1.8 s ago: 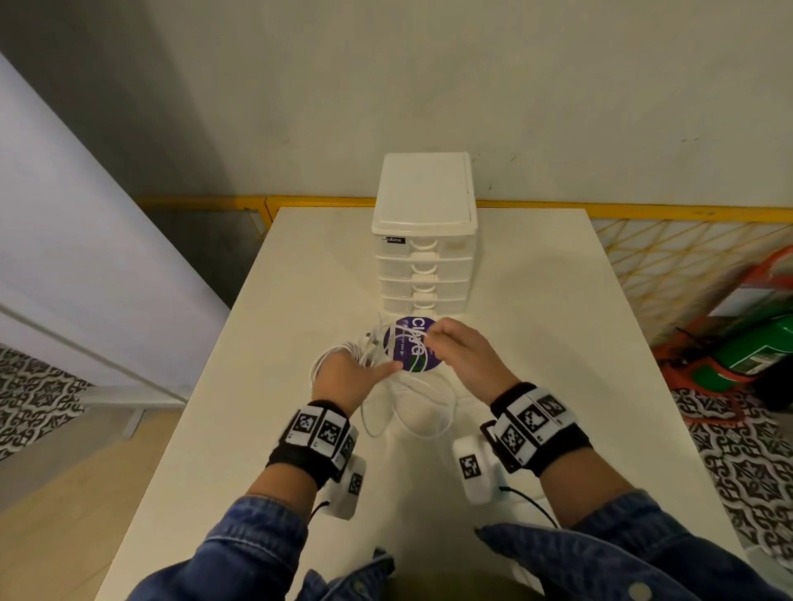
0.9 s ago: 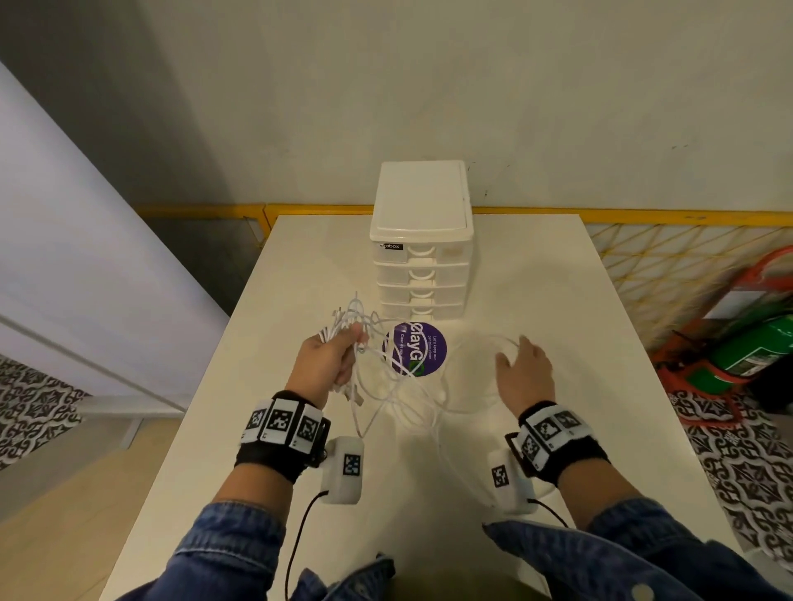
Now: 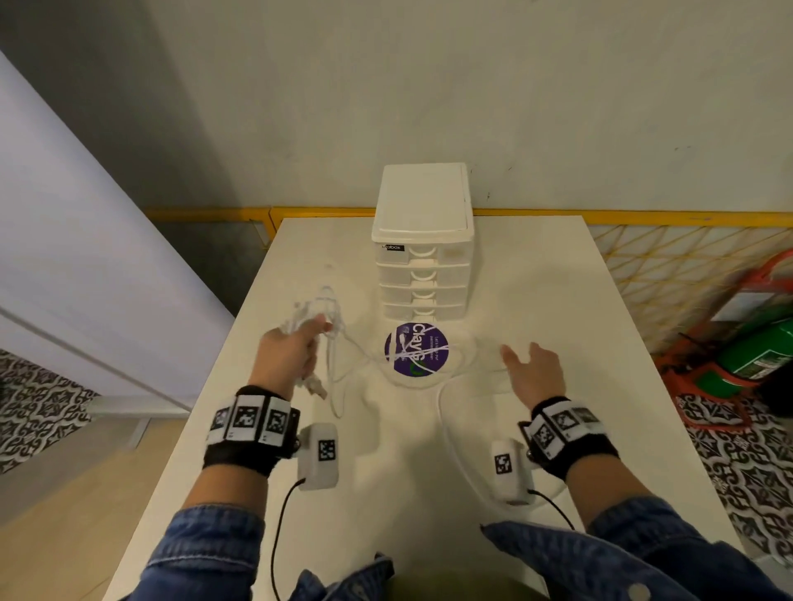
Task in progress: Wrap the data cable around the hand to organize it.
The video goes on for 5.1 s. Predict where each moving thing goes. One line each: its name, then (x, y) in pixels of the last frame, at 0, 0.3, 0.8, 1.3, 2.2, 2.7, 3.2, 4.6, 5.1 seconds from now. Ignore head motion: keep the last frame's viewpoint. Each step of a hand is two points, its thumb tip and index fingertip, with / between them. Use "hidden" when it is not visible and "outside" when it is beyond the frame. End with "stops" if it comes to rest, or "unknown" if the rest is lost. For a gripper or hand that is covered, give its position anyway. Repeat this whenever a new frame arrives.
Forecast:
white data cable bunch: (341, 341) (397, 337) (397, 336) (367, 336) (396, 346) (401, 341) (394, 355) (397, 336) (394, 322)
left hand: (322, 319)/(328, 336) (400, 331)/(385, 352) (401, 337)/(375, 353) (334, 299)/(330, 326) (394, 308)/(385, 359) (356, 319)/(350, 348) (326, 318)/(335, 343) (326, 299)/(320, 319) (389, 301)/(376, 317)
right hand: (505, 349)/(528, 347) (394, 362)/(395, 331) (414, 340)/(414, 339) (425, 377)/(437, 343) (373, 380)/(384, 338) (446, 332)/(442, 336) (446, 312)/(442, 337) (487, 339)/(489, 337) (405, 349)/(399, 365)

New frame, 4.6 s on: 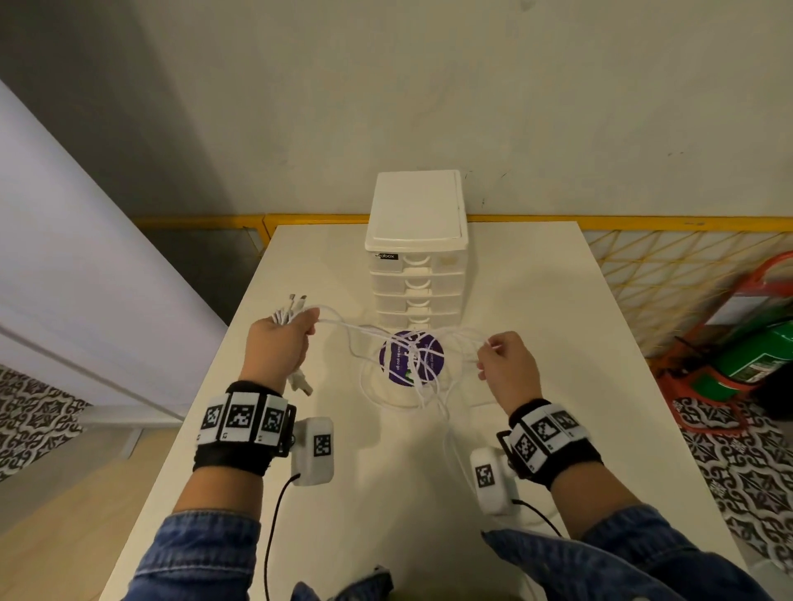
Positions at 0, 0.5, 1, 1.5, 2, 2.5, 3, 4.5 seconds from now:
white data cable bunch: (390, 347) (387, 333) (400, 354) (413, 354) (432, 358) (384, 310) (345, 317) (395, 351)
left hand: (318, 311)/(312, 331) (382, 312)/(368, 330) (370, 326)/(345, 350) (410, 343)/(394, 369) (451, 333)/(434, 376) (312, 238)/(354, 258) (260, 238)/(280, 254) (367, 310)/(347, 334)
right hand: (482, 348)/(484, 346) (399, 361)/(392, 377) (432, 355)/(443, 354) (431, 372)/(411, 322) (432, 352)/(427, 354) (416, 373)/(419, 373) (402, 390)/(421, 392) (441, 349)/(437, 348)

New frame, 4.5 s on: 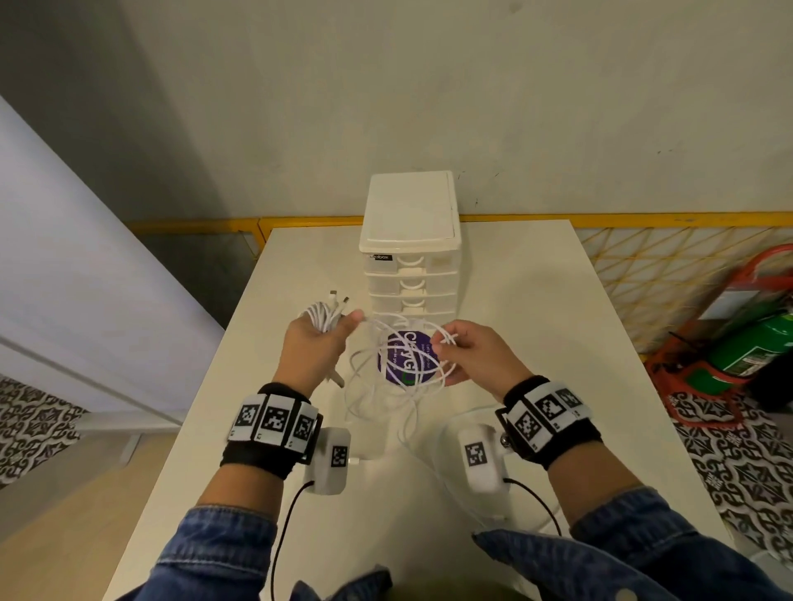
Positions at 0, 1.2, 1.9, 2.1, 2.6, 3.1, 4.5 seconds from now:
white data cable bunch: (390, 351) (400, 368) (398, 337) (370, 311) (366, 333) (401, 356) (344, 331)
left hand: (362, 311)/(343, 335) (315, 294)/(332, 324) (370, 261)/(384, 302) (293, 235)/(333, 259) (372, 297)/(364, 324) (403, 348)/(379, 357) (288, 294)/(283, 323)
right hand: (436, 348)/(431, 347) (444, 357)/(444, 337) (392, 357)/(392, 368) (382, 384)/(379, 380) (387, 370)/(373, 368) (416, 368)/(424, 338) (467, 375)/(476, 353)

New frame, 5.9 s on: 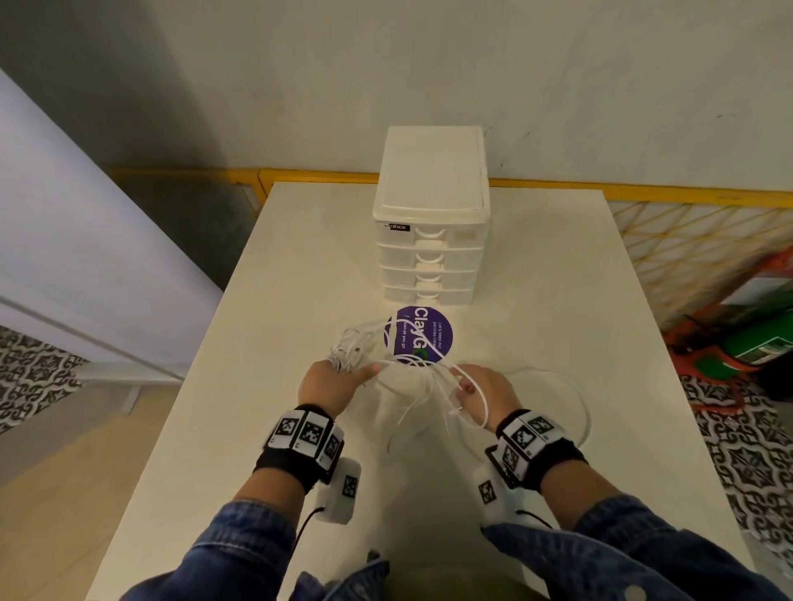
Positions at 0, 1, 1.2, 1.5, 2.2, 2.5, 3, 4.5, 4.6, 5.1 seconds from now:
white data cable bunch: (396, 359) (384, 346) (389, 350) (384, 348) (393, 351) (392, 340) (400, 329) (391, 335) (384, 338) (373, 336)
left hand: (387, 363)/(357, 385) (357, 329)/(360, 347) (363, 335)/(368, 352) (371, 339)/(374, 355) (350, 316)/(344, 334) (372, 329)/(362, 350) (419, 342)/(398, 357) (363, 337)/(349, 343) (354, 336)/(342, 343) (317, 343)/(313, 350)
right hand: (461, 391)/(451, 382) (516, 356)/(514, 349) (493, 329)/(486, 324) (410, 369)/(403, 356) (524, 371)/(502, 353) (545, 363)/(524, 341) (437, 361)/(419, 352) (443, 348)/(408, 334) (432, 357)/(414, 354) (469, 335)/(455, 332)

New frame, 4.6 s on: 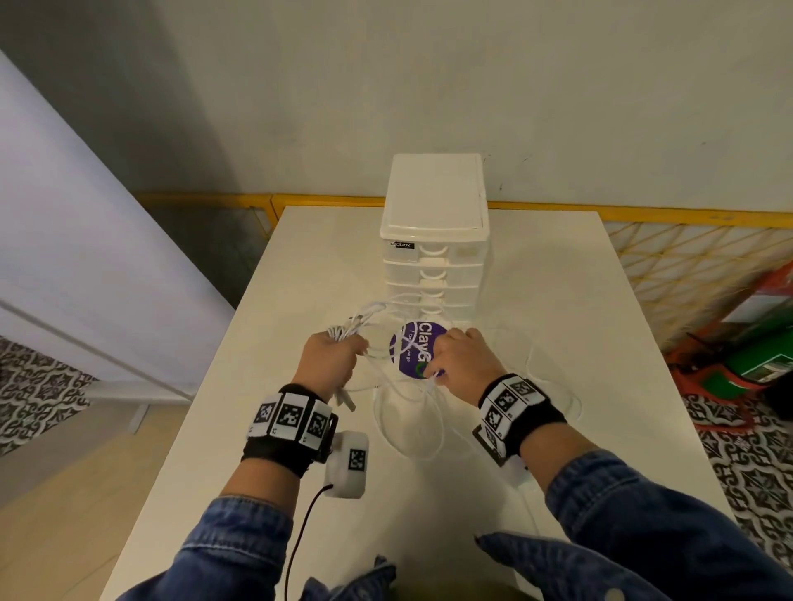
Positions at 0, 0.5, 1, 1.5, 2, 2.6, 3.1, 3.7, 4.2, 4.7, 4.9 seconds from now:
white data cable bunch: (390, 349) (380, 348) (373, 362) (416, 348) (409, 330) (418, 330) (413, 338) (422, 341) stops
left hand: (362, 347)/(351, 353) (326, 354)/(323, 361) (322, 372)/(312, 370) (418, 324)/(401, 354) (375, 308)/(350, 340) (399, 311)/(386, 343) (380, 312)/(376, 336) (407, 328)/(384, 348) (401, 321)/(375, 346) (371, 317)/(353, 334) (395, 314)/(368, 338)
right hand: (436, 368)/(419, 366) (471, 345)/(458, 342) (568, 304)/(569, 288) (420, 364)/(453, 295) (510, 307)/(503, 294) (454, 334)/(447, 304) (485, 333)/(470, 339) (448, 329)/(444, 330) (472, 335)/(463, 328) (542, 329)/(539, 343) (512, 338)/(500, 330)

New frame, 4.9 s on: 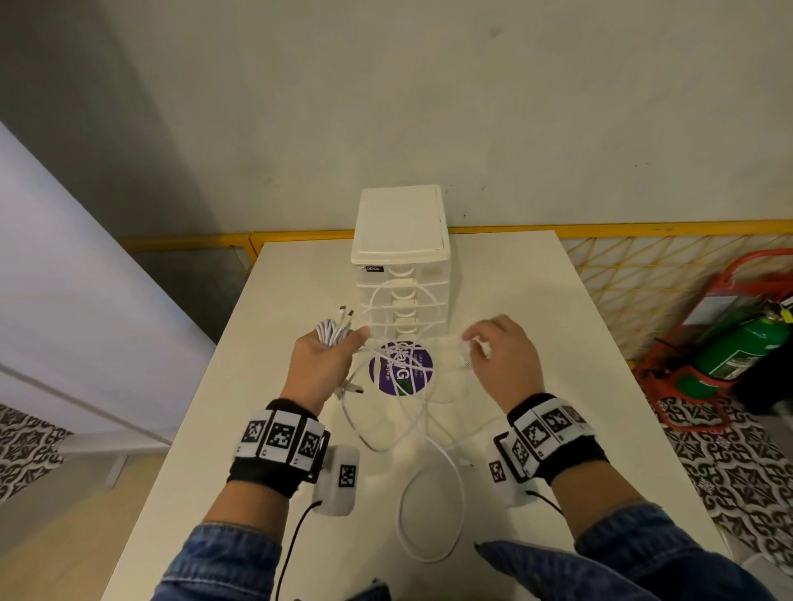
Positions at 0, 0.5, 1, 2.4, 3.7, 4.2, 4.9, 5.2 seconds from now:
white data cable bunch: (390, 357) (387, 363) (386, 363) (386, 363) (397, 356) (376, 364) (380, 366) (374, 368)
left hand: (365, 329)/(342, 353) (371, 340)/(348, 361) (357, 338)/(333, 359) (358, 332)/(360, 349) (394, 358)/(385, 368) (357, 354)/(336, 363) (358, 358)/(341, 366) (338, 359)/(319, 369)
right hand: (476, 345)/(464, 338) (410, 375)/(392, 366) (434, 345)/(432, 344) (408, 404)/(405, 365) (406, 336)/(401, 336) (399, 357)/(409, 362) (430, 379)/(447, 383) (486, 342)/(497, 352)

